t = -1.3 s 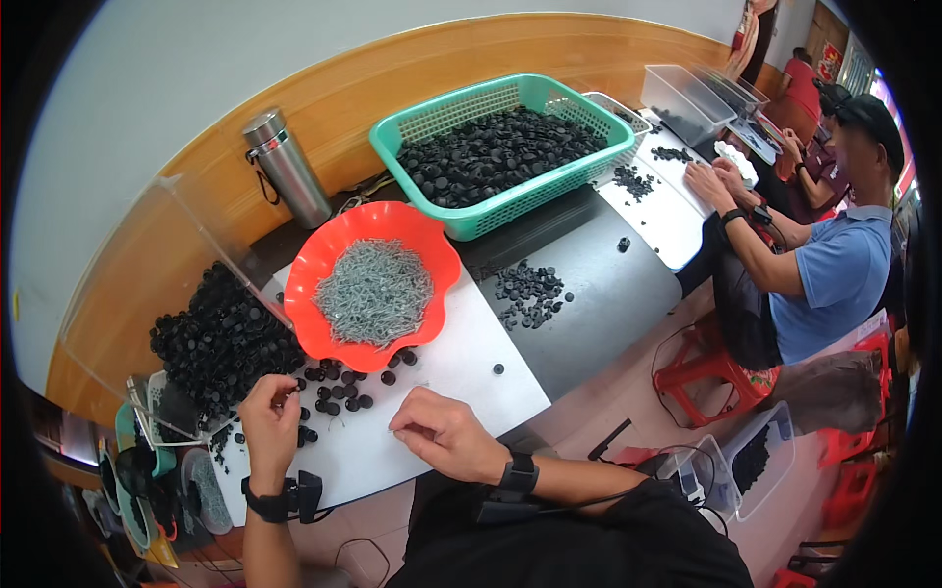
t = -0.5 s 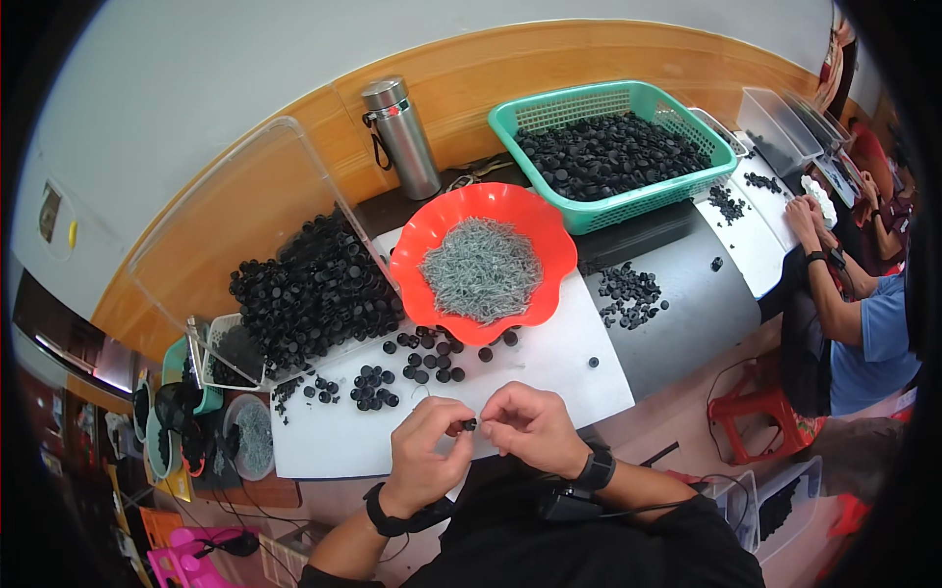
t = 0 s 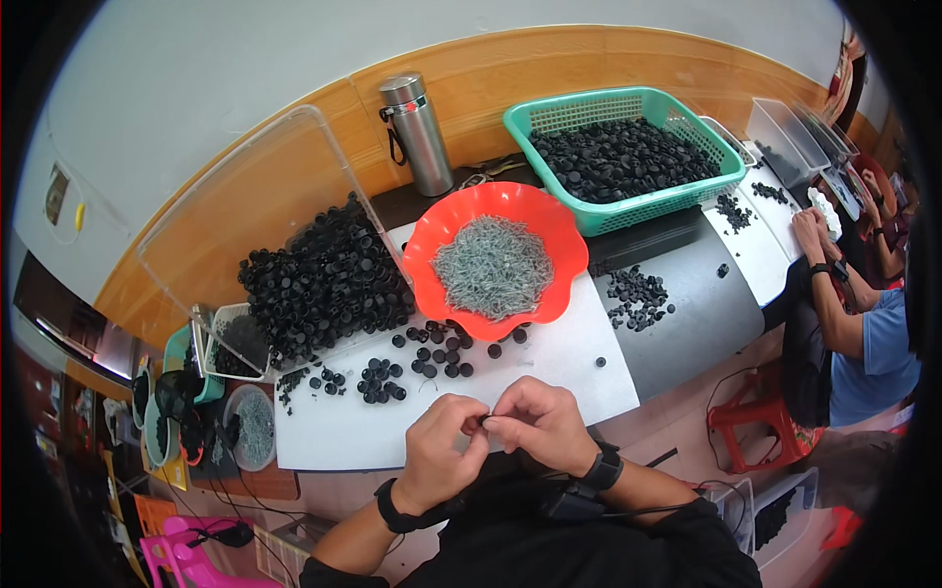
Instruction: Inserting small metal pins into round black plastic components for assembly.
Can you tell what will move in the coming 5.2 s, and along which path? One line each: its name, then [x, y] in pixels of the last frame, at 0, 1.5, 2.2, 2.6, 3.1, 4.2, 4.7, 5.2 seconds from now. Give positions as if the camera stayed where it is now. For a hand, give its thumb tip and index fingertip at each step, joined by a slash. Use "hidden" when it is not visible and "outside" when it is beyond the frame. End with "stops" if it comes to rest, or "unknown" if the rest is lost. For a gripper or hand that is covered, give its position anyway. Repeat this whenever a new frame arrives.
small black plastic insert: [483, 420] [507, 398] [500, 401] [501, 406] [485, 412] stops
round black plastic cap: hidden [413, 397] [479, 404] [473, 408] [473, 412] [482, 417] stops
left hand: [478, 428]/[482, 412] [410, 406]/[409, 387] [476, 414]/[479, 388] [458, 411]/[470, 393] [461, 415]/[471, 397] [480, 419]/[485, 403] stops
right hand: [495, 423]/[502, 416] [517, 402]/[511, 387] [505, 412]/[498, 395] [509, 417]/[501, 399] [497, 421]/[488, 405] [499, 424]/[495, 417] stops

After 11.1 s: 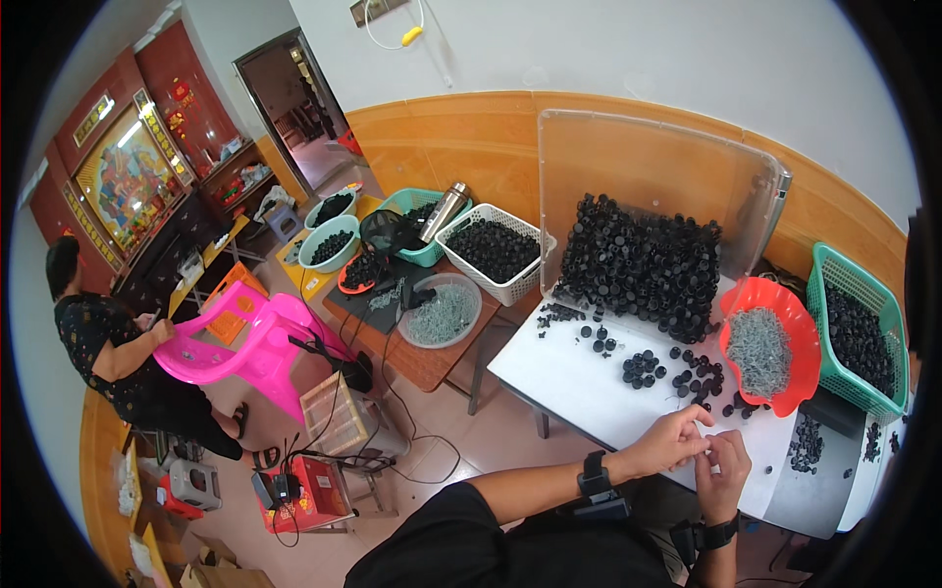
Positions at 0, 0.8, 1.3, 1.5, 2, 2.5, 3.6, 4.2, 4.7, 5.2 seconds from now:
round black plastic cap: hidden hidden hidden [694, 445] [693, 441] [724, 429] hidden hidden hidden hidden
left hand: [705, 443]/[712, 423] [703, 446]/[713, 423] [705, 454]/[717, 431] [686, 446]/[704, 420] [687, 439]/[702, 421] [681, 442]/[697, 420] [612, 390]/[619, 388] [567, 337]/[571, 334] [625, 308]/[631, 283] [671, 314]/[663, 271]
right hand: [702, 454]/[710, 443] [701, 454]/[708, 441] [704, 461]/[712, 448] [692, 456]/[702, 443] [694, 453]/[701, 443] [722, 441]/[724, 433] [734, 440]/[736, 441] [732, 441]/[735, 433] [719, 443]/[723, 438] [718, 444]/[722, 438]

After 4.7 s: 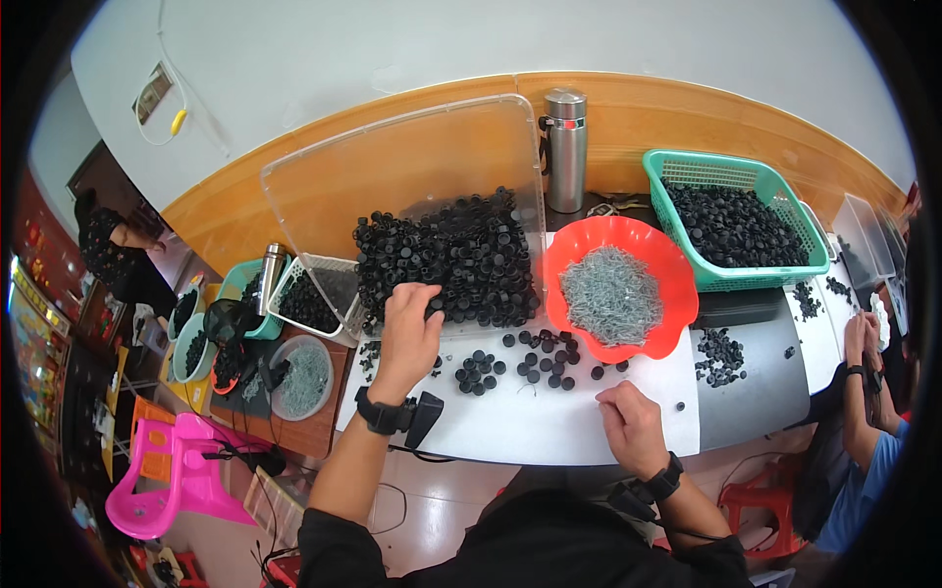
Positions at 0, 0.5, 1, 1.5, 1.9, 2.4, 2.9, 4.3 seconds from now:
bunch of black plastic caps: [459, 300] [462, 283] [485, 318] [506, 345] stops
small black plastic insert: hidden hidden hidden hidden hidden [482, 388] [539, 426] [596, 409]
thin metal pin: hidden hidden hidden hidden hidden hidden [548, 430] [590, 409]
left hand: [438, 317]/[434, 289] [496, 297]/[471, 257] [512, 332]/[492, 305] [472, 360]/[487, 335] [460, 404]/[462, 385] [488, 399]/[485, 382] [532, 433]/[536, 419] [549, 396]/[543, 376]
right hand: [605, 405]/[606, 400] [604, 407]/[604, 402] [607, 405]/[605, 401] [607, 405]/[605, 400] [604, 411]/[607, 404] [599, 419]/[600, 412] [557, 437]/[555, 435] [608, 407]/[601, 405]

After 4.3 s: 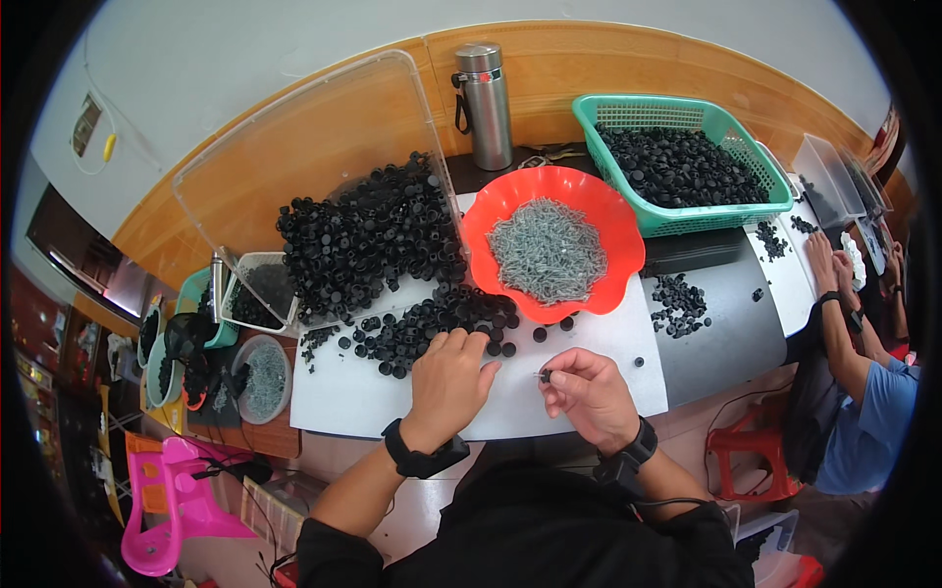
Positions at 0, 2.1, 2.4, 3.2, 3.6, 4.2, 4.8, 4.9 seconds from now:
small black plastic insert: [545, 376] [525, 396] [525, 395] [527, 395] [529, 396] [532, 399] [522, 395] [519, 392]
left hand: [495, 366]/[485, 345] [508, 402]/[519, 381] [507, 400]/[518, 379] [505, 398]/[521, 379] [512, 398]/[525, 380] [521, 401]/[533, 386] [513, 395]/[527, 382] [509, 393]/[523, 380]
right hand: [557, 373]/[549, 371] [530, 405]/[530, 395] [532, 406]/[535, 396] [535, 405]/[537, 394] [536, 407]/[537, 396] [543, 406]/[541, 398] [532, 402]/[531, 396] [527, 397]/[528, 393]

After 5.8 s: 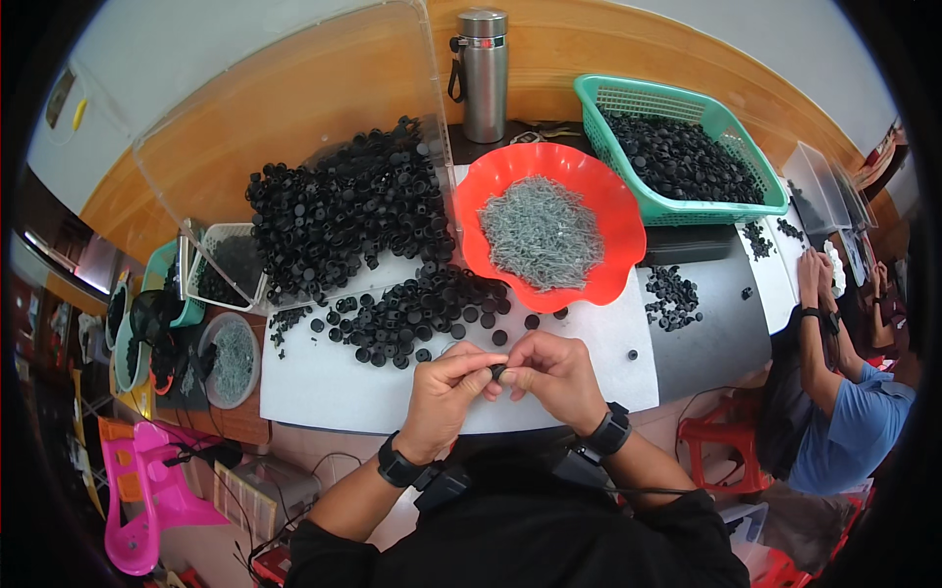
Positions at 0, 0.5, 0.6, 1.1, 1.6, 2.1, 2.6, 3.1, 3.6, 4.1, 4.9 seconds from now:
left hand: [491, 371]/[505, 358] [483, 367]/[494, 349] [483, 367]/[494, 349] [492, 376]/[502, 359] [488, 371]/[503, 357] [484, 357]/[494, 344] [477, 342]/[501, 361] [499, 349]/[512, 374] [498, 349]/[508, 374] [488, 351]/[504, 375] [485, 360]/[503, 378]
right hand: [505, 372]/[511, 369] [506, 372]/[508, 362] [506, 373]/[508, 361] [502, 381]/[508, 370] [502, 368]/[508, 369] [507, 363]/[506, 354] [509, 371]/[508, 352] [514, 368]/[512, 357] [515, 355]/[508, 357] [516, 366]/[501, 361] [519, 373]/[509, 352]

